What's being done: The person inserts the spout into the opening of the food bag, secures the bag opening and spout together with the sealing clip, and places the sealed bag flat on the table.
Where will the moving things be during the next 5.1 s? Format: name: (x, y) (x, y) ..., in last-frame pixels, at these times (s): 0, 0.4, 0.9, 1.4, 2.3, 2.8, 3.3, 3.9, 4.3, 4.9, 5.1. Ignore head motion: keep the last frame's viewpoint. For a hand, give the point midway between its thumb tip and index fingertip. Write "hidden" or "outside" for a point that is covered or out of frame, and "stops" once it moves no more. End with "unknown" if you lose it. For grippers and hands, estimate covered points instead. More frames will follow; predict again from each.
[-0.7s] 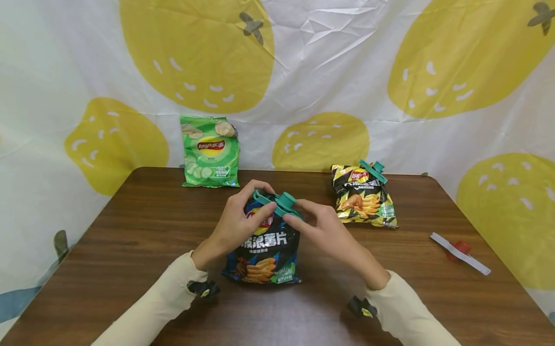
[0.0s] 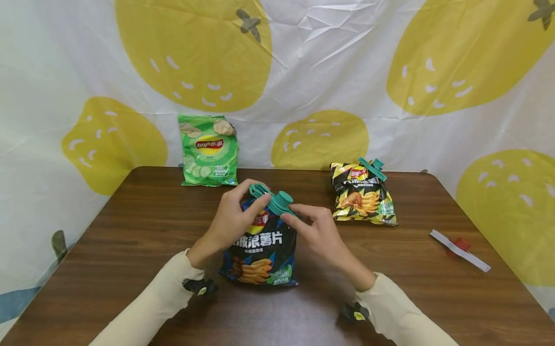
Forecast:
blue and black chip bag: (260, 245) (259, 251) (260, 260) (260, 263) (263, 260) (268, 251) (278, 205) (288, 183) (296, 190) (289, 191) (289, 191)
teal sealing clip with spout: (277, 204) (279, 208) (283, 214) (284, 215) (286, 212) (289, 205) (293, 169) (301, 153) (311, 167) stops
left hand: (272, 191) (272, 202) (278, 210) (274, 208) (246, 248) (250, 236) (259, 197) (271, 177) (281, 182) (239, 181) (214, 171)
right hand: (285, 210) (283, 207) (280, 212) (280, 214) (294, 209) (309, 264) (299, 220) (309, 190) (317, 193) (284, 189) (263, 180)

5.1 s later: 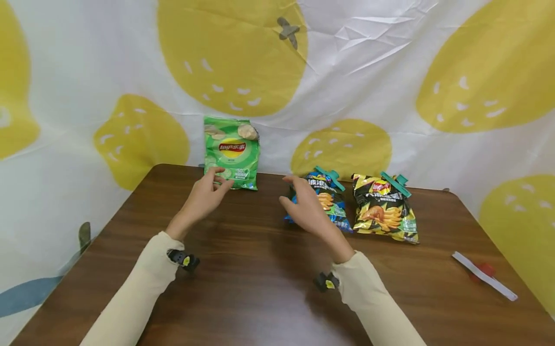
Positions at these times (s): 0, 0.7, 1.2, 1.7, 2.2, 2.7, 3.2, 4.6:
green chip bag: (232, 153) (239, 153) (238, 163) (240, 163) (231, 159) (266, 156) (314, 214) (312, 238)
left hand: (236, 174) (218, 177) (225, 184) (224, 186) (222, 187) (252, 180) (291, 228) (291, 250)
right hand: (284, 186) (259, 181) (264, 182) (264, 186) (265, 175) (302, 176) (343, 240) (471, 267)

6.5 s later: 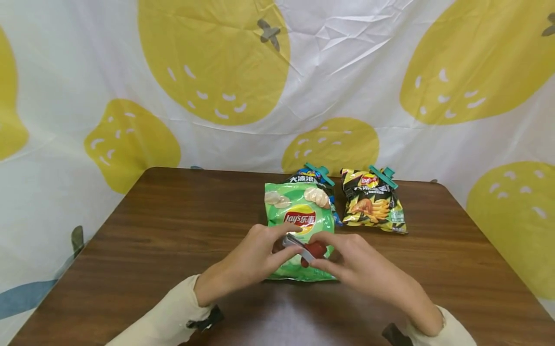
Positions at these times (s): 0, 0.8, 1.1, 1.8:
gray sealing clip: (303, 252) (313, 300) (313, 302) (309, 297)
red spout: (314, 251) (310, 282) (313, 288) (346, 197)
left hand: (306, 238) (303, 299) (295, 299) (303, 184)
right hand: (310, 252) (310, 266) (312, 270) (349, 190)

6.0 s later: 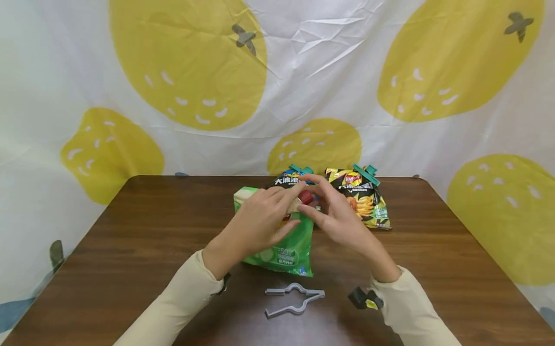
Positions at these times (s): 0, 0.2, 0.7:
red spout: (306, 197) (305, 201) (295, 203)

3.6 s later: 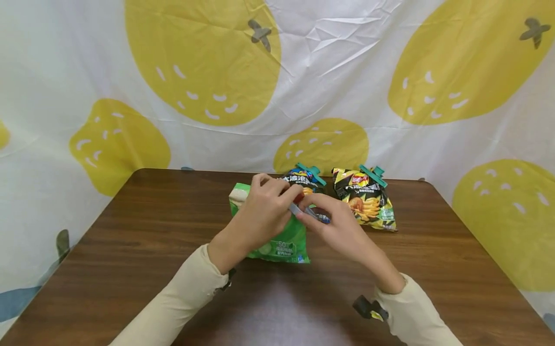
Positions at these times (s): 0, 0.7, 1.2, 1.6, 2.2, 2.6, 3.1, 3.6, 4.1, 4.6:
green chip bag: (270, 225) (268, 227) (270, 230) (271, 231) (265, 241) (268, 246) (266, 248) (260, 248) (257, 259) (244, 257)
gray sealing clip: (307, 214) (304, 215) (298, 205) (298, 204) (294, 211) (296, 212) (300, 221) (295, 220) (294, 229) (275, 221)
red spout: (297, 198) (303, 205) (308, 203) (310, 206) (309, 218) (310, 218) (309, 219) (304, 218) (302, 227) (281, 218)
left hand: (296, 199) (303, 204) (306, 196) (297, 198) (296, 208) (296, 209) (285, 201) (240, 226) (241, 261) (230, 263)
right hand: (299, 213) (295, 205) (300, 203) (300, 204) (295, 214) (296, 216) (296, 217) (291, 216) (294, 222) (274, 264)

